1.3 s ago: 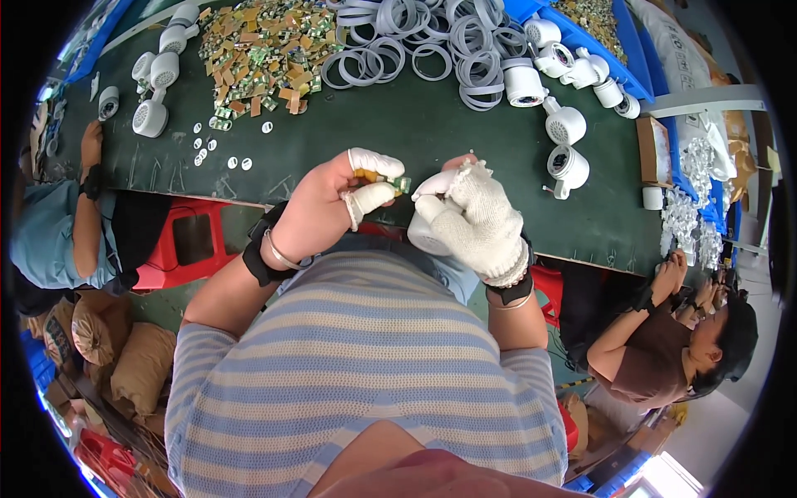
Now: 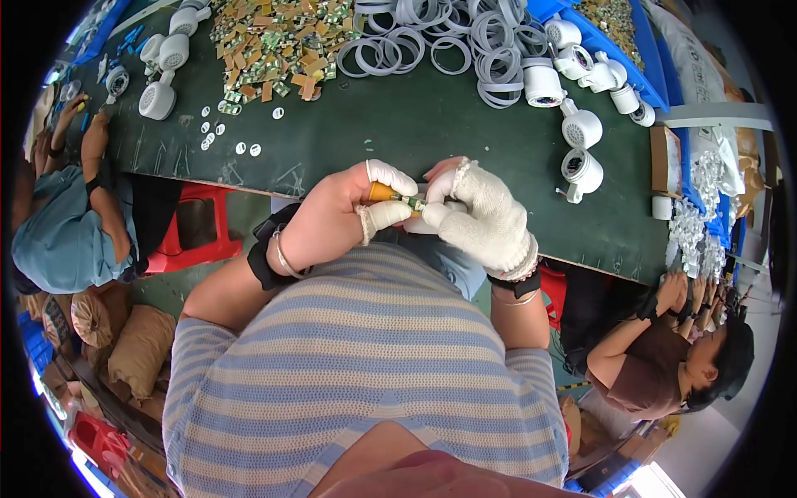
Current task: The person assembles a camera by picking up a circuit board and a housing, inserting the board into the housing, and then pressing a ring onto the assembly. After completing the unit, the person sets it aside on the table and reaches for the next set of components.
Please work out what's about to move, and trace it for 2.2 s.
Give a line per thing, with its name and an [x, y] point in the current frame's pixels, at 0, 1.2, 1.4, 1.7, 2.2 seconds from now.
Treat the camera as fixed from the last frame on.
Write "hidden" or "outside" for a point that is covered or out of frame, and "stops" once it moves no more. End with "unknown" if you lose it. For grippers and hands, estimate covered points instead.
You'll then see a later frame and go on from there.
white camera housing: [426, 217] [428, 212] [431, 202] stops

